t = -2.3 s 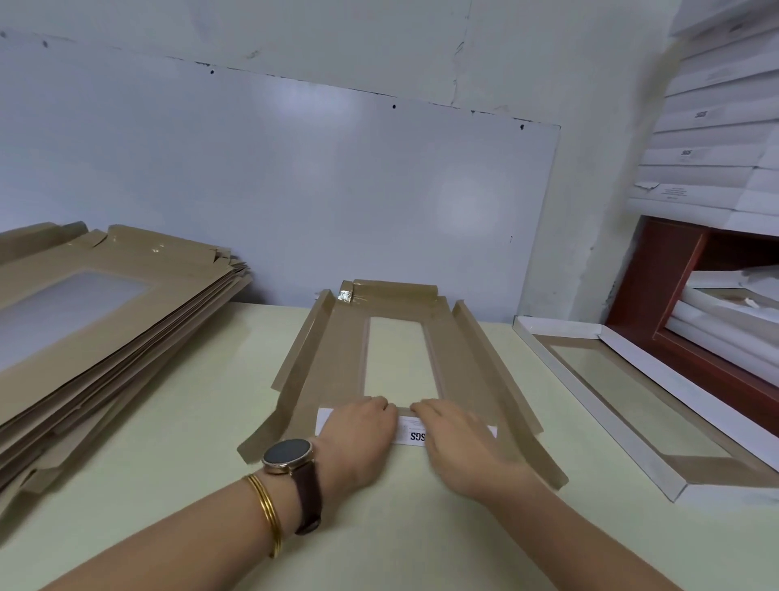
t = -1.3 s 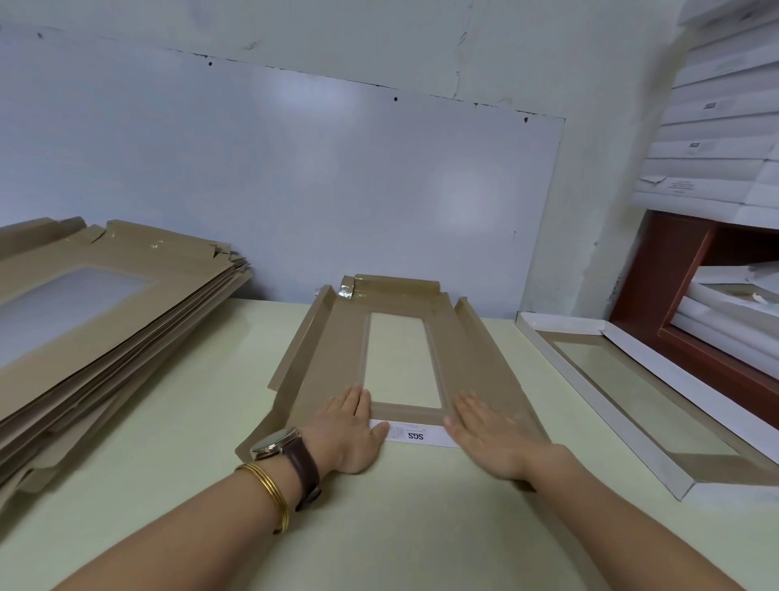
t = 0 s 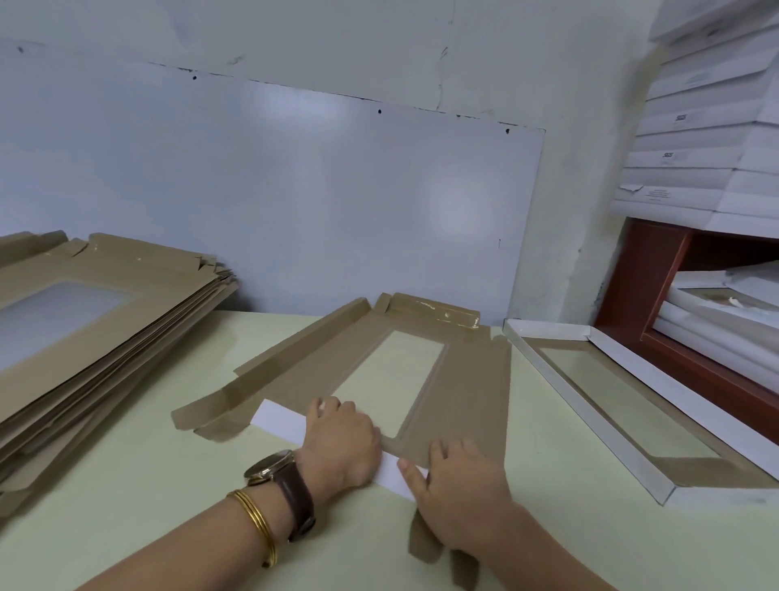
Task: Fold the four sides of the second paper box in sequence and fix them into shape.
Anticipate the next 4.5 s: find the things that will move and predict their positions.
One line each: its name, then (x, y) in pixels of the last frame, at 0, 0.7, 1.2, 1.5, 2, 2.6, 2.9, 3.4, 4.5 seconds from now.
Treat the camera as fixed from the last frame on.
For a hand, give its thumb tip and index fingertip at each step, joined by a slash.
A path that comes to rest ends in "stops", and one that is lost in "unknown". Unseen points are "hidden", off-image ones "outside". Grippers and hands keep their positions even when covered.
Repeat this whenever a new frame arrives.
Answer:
brown and white paper box with window: (389, 380) (377, 380) (380, 393) (392, 421) (376, 417) (389, 380) (399, 373) stops
left hand: (371, 421)/(358, 435) (368, 435)/(339, 411) (332, 442)/(333, 401) (283, 447)/(324, 408) (279, 390)/(322, 380) (368, 441)/(377, 415) (387, 444)/(386, 421) (383, 438)/(382, 415) (372, 501)/(373, 476)
right hand: (406, 457)/(436, 447) (406, 444)/(394, 434) (463, 400)/(457, 382) (457, 431)/(452, 390) (415, 457)/(429, 410) (397, 408)/(443, 393) (402, 398)/(448, 388) (411, 413)/(422, 415) (504, 459)/(502, 463)

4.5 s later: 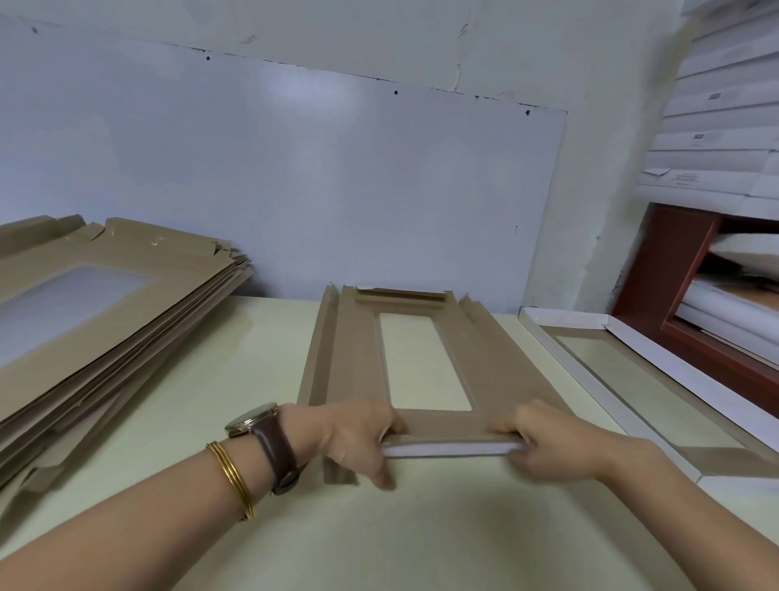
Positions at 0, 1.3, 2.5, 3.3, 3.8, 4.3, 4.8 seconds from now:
left hand: (395, 484)/(395, 460) (420, 443)/(416, 400) (394, 443)/(375, 395) (366, 392)/(355, 368) (366, 421)/(373, 395) (427, 461)/(427, 411) (414, 470)/(389, 413)
right hand: (527, 446)/(525, 449) (414, 433)/(420, 398) (473, 436)/(496, 407) (502, 411)/(505, 391) (501, 441)/(487, 426) (408, 472)/(414, 418) (451, 479)/(461, 429)

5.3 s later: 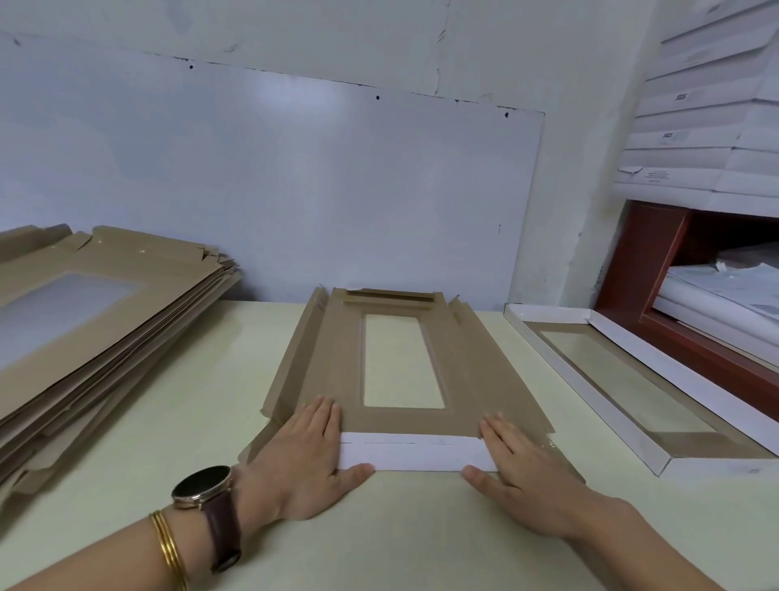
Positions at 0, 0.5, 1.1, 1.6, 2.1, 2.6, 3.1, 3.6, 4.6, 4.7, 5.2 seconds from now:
left hand: (371, 458)/(341, 396) (375, 457)/(383, 413) (376, 433)/(371, 432) (367, 401)/(363, 407) (406, 432)/(407, 389) (399, 437)/(379, 396) (374, 434)/(353, 392) (362, 426)/(351, 390) (352, 454)/(360, 435) (349, 468)/(353, 455) (340, 458)/(321, 459)
right hand: (467, 464)/(480, 412) (467, 465)/(456, 409) (465, 441)/(468, 459) (464, 412)/(473, 424) (398, 428)/(407, 393) (411, 436)/(425, 402) (446, 431)/(464, 402) (467, 427)/(478, 400) (496, 466)/(488, 461) (497, 473)/(490, 469) (491, 475)/(517, 494)

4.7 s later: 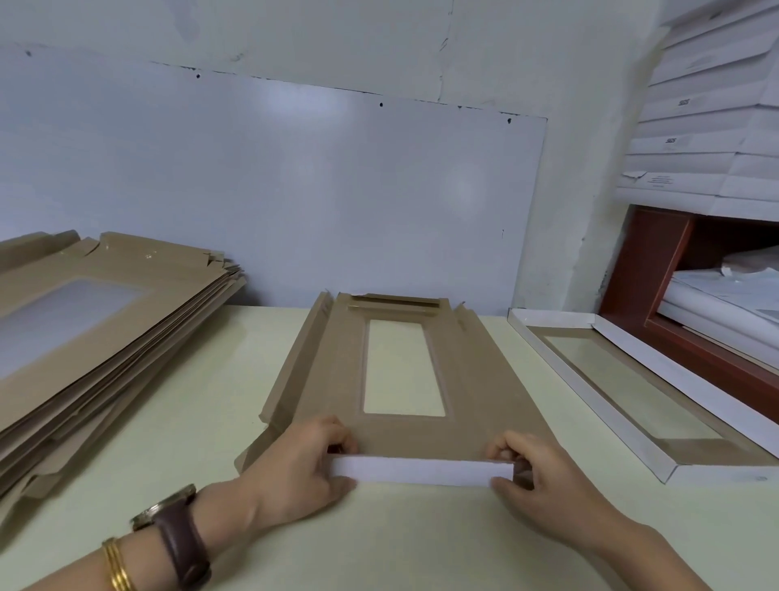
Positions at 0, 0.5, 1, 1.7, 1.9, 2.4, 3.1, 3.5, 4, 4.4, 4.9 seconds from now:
left hand: (354, 475)/(357, 462) (345, 464)/(325, 465) (330, 464)/(293, 383) (325, 463)/(325, 423) (327, 458)/(332, 424) (324, 472)/(333, 431) (321, 481)/(329, 426) (298, 504)/(329, 424) (297, 477)/(326, 447) (317, 443)/(309, 453) (311, 438)/(297, 455)
right hand: (501, 480)/(494, 476) (495, 482)/(522, 502) (488, 486)/(528, 386) (487, 463)/(488, 426) (497, 453)/(490, 437) (560, 521)/(489, 448) (538, 483)/(489, 443) (535, 481)/(491, 448) (540, 490)/(494, 455) (539, 476)/(512, 461) (522, 466)/(508, 462)

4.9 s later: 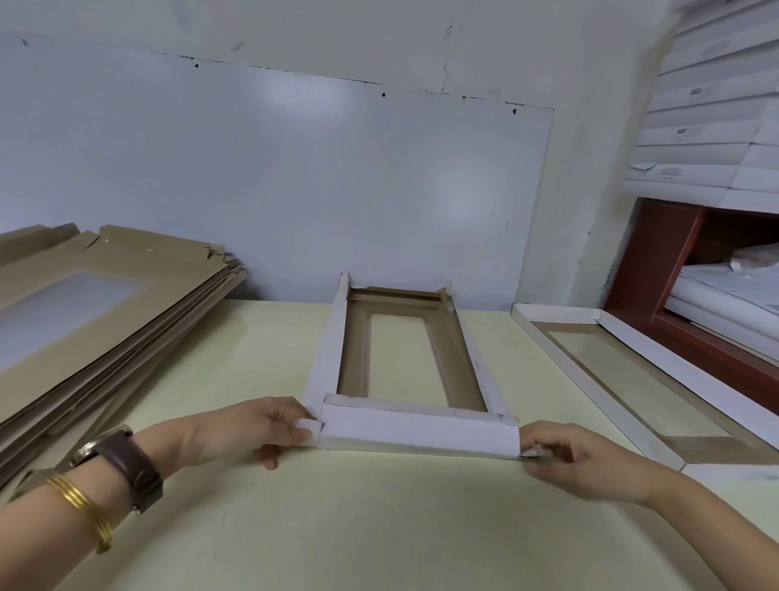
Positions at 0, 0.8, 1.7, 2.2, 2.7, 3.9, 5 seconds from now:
left hand: (311, 435)/(296, 452) (310, 424)/(296, 443) (335, 428)/(322, 437) (342, 423)/(332, 440) (340, 423)/(335, 431) (342, 424)/(345, 415) (348, 421)/(345, 420)
right hand: (525, 464)/(511, 461) (507, 494)/(509, 461) (511, 440)/(503, 456) (494, 426)/(494, 433) (494, 432)/(498, 437) (493, 432)/(481, 413) (493, 427)/(478, 432)

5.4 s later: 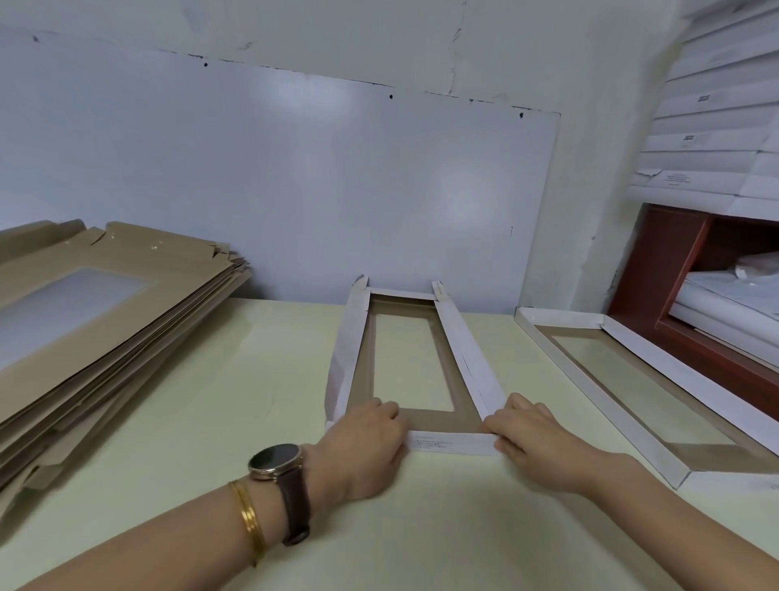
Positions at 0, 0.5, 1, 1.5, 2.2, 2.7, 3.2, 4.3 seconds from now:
left hand: (408, 433)/(396, 431) (445, 431)/(439, 434) (446, 430)/(443, 433) (447, 429)/(441, 431) (447, 429)/(442, 431) (446, 430)/(441, 432) (446, 431)/(443, 434) (450, 443)/(484, 430)
right hand: (504, 431)/(501, 446) (494, 410)/(496, 416) (495, 428)/(504, 407) (496, 415)/(491, 406) (494, 412)/(488, 404) (489, 410)/(483, 406) (491, 411)/(489, 404) (508, 415)/(512, 427)

